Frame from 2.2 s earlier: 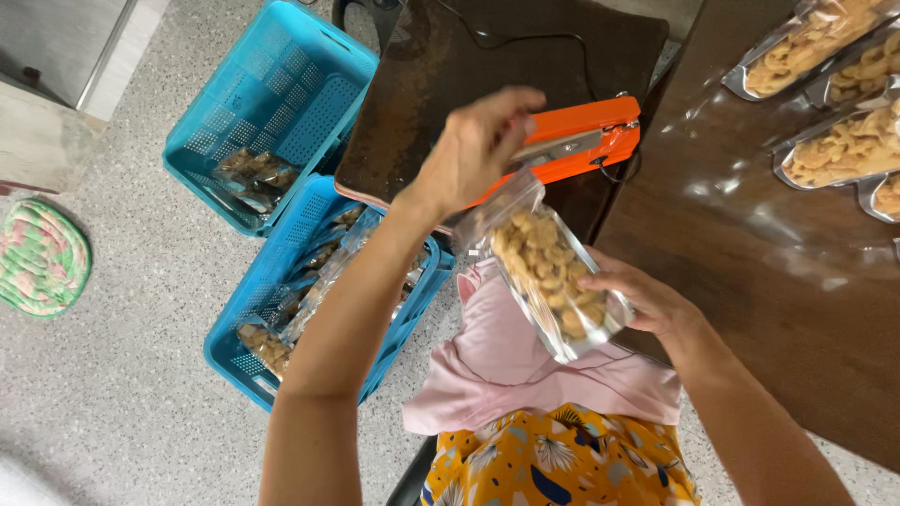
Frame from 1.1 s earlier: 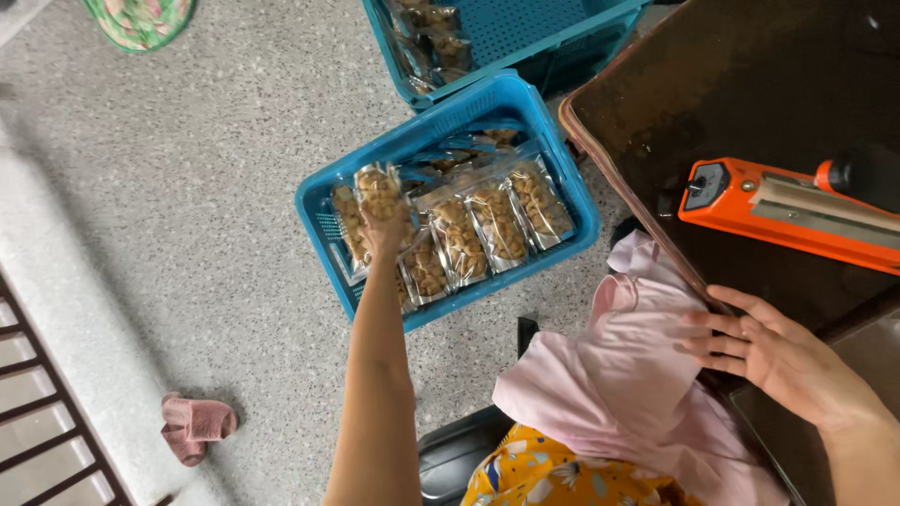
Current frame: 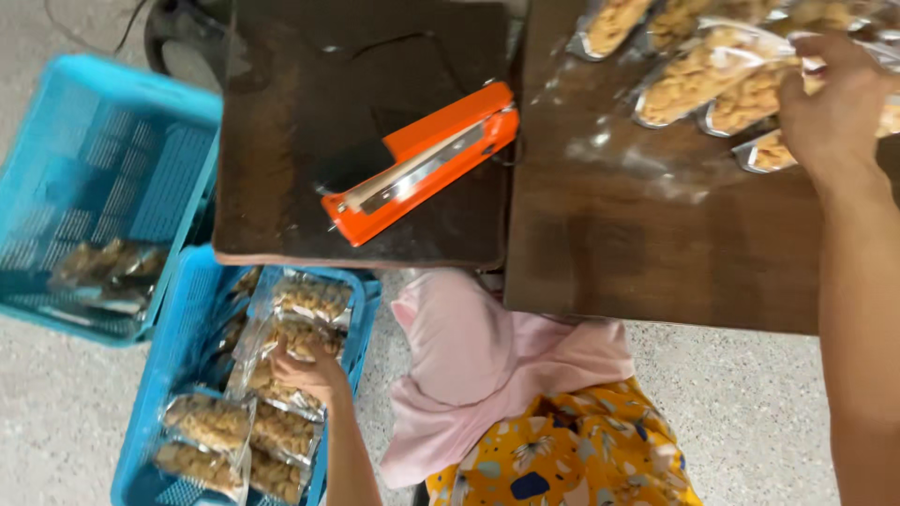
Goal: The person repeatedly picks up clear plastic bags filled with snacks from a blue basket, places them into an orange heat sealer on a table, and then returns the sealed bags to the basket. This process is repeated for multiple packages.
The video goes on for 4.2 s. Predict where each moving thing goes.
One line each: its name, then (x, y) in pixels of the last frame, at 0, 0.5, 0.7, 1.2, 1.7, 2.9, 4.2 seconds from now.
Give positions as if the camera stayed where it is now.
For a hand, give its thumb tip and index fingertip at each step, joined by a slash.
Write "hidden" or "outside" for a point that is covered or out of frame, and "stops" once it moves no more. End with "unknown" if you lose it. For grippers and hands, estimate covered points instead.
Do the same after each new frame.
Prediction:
orange heat sealer: (422, 163) (422, 163) (422, 163) (422, 163) (453, 156) stops
clear bag of snacks: (706, 73) (765, 84) (789, 146) (632, 243) (515, 233) (493, 223) (490, 220)
left hand: (310, 336)/(282, 335) (667, 187)/(683, 143) (766, 166)/(812, 90) (572, 168)/(573, 171) (399, 89)/(384, 97) (396, 111)/(389, 132) (399, 113)/(394, 126)
right hand: (786, 84)/(796, 60) (797, 77)/(796, 72) (778, 132)/(775, 119) (649, 262)/(613, 200) (531, 214)/(506, 212) (503, 197)/(479, 198) (502, 196)/(482, 200)

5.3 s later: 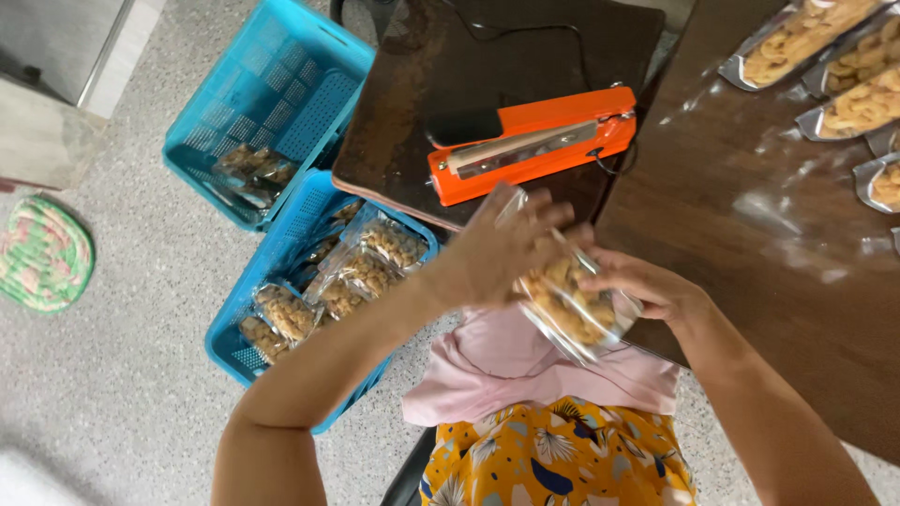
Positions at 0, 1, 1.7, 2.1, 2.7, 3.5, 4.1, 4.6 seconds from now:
orange heat sealer: (532, 143) (532, 143) (532, 143) (532, 143) (532, 143) (532, 143) (547, 133) (551, 133)
clear bag of snacks: (565, 288) (303, 270) stops
clear bag of snacks: outside outside outside outside outside (640, 234) (562, 197) (558, 193)
left hand: (530, 307)/(586, 236) (304, 255)/(263, 274) (322, 256)/(293, 254) (444, 206)/(428, 190) outside (586, 112)/(588, 115) (495, 62)/(484, 71) (495, 74)/(485, 88)
right hand: (583, 284)/(558, 263) (513, 228)/(502, 227) (774, 258)/(790, 212) outside outside (653, 251)/(638, 209) (578, 189)/(562, 185) (574, 183)/(560, 181)

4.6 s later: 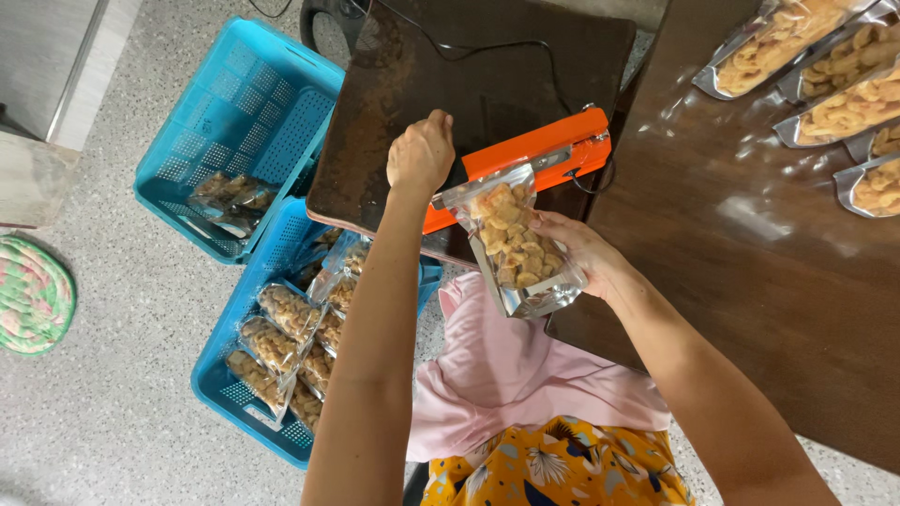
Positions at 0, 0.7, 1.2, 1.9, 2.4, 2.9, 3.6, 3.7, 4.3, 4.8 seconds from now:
orange heat sealer: (513, 163) (513, 164) (513, 163) (515, 163) (493, 167) stops
clear bag of snacks: (516, 242) (515, 244) (514, 244) (518, 245) (510, 257) (501, 377) (273, 282) (275, 281) (284, 269) (307, 278)
left hand: (448, 118)/(441, 130) (450, 121)/(445, 128) (453, 120)/(451, 129) (454, 119)/(451, 127) (468, 111)/(467, 80) (460, 424)/(495, 352) (300, 274)/(257, 290) (298, 275)/(257, 289) (298, 280)/(270, 276) (355, 263)/(332, 250)
right hand: (535, 222)/(523, 217) (535, 228)/(522, 219) (534, 227)/(521, 220) (543, 230)/(524, 223) (545, 274)/(521, 246) (504, 347)/(477, 320) (536, 259)/(516, 240) (575, 253)/(548, 236) (808, 244)/(808, 218) outside

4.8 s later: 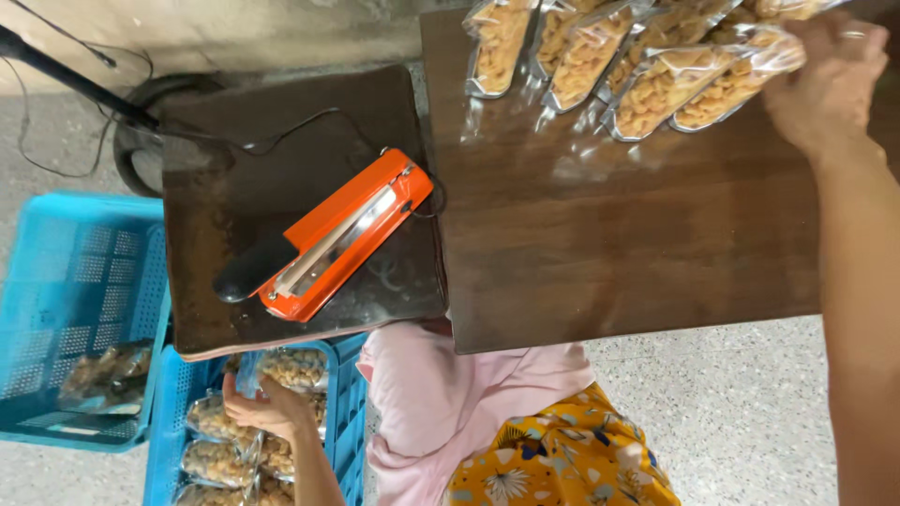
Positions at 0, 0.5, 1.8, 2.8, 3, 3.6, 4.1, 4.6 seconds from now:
orange heat sealer: (337, 233) (337, 233) (368, 214) (370, 213) (370, 213) (371, 214) (371, 216) (337, 222)
clear bag of snacks: (668, 87) (649, 152) (406, 283) stops
left hand: (263, 377)/(234, 376) (563, 250)/(569, 203) (279, 189)/(272, 200) (292, 197)/(295, 207) (295, 196)/(300, 206) (296, 196)/(301, 205) (294, 195)/(299, 209) (283, 171)/(275, 155)
right hand: (779, 75)/(793, 40) (702, 128)/(692, 119) (400, 271)/(397, 263) (390, 274)/(382, 263) (390, 275)/(381, 262) (393, 274)/(387, 262) (399, 279)/(392, 265) (430, 303)/(414, 278)

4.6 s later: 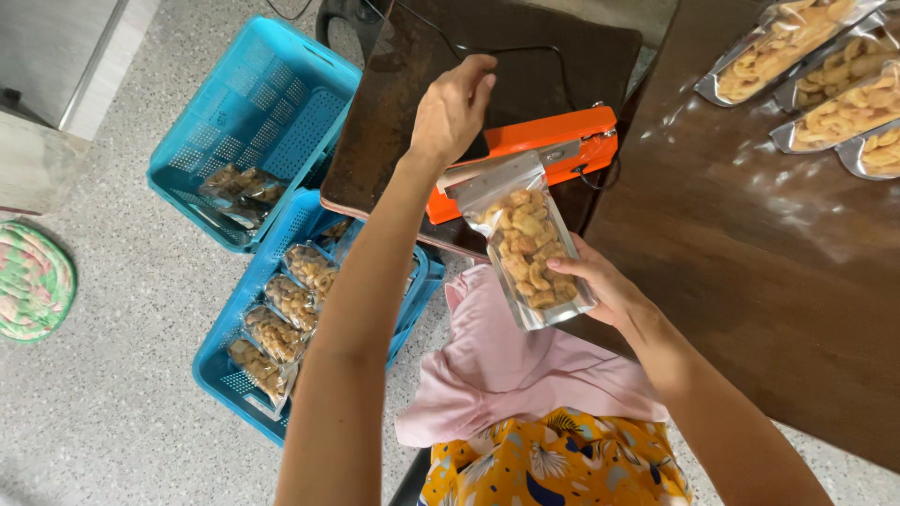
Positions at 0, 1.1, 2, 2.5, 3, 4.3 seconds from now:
clear bag of snacks: (525, 243) (321, 263) (326, 223) hidden hidden (328, 234)
clear bag of snacks: (872, 149) (872, 149) (872, 149) (872, 149) outside (523, 224)
left hand: (493, 83)/(492, 66) (337, 257)/(295, 262) (332, 216)/(295, 212) (347, 230)/(333, 225) (753, 252)/(789, 196) (454, 82)/(441, 85)
right hand: (551, 263)/(539, 235) (474, 260)/(460, 249) unknown

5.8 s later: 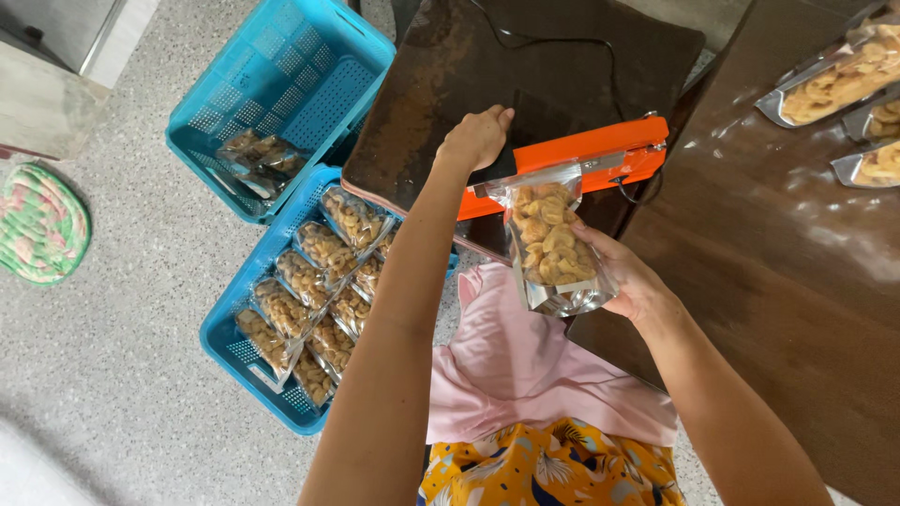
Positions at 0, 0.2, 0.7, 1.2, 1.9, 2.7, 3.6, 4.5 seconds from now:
clear bag of snacks: (551, 239) (550, 241) (550, 243) (552, 244) (510, 301) (260, 359) (293, 361) (436, 411)
clear bag of snacks: (872, 164) (872, 164) (872, 164) (872, 164) (872, 164) (872, 164) (872, 164) (747, 227)
left hand: (508, 110)/(501, 118) (508, 112)/(501, 121) (506, 116)/(501, 122) (508, 112)/(502, 120) (474, 239)/(435, 204) (294, 363)/(252, 369) (330, 347)/(282, 351) (895, 245)/outside
right hand: (576, 228)/(549, 222) (576, 229)/(550, 222) (575, 230)/(549, 224) (578, 231)/(552, 223) (536, 301)/(533, 268) (483, 276)/(482, 268) (895, 205)/outside outside

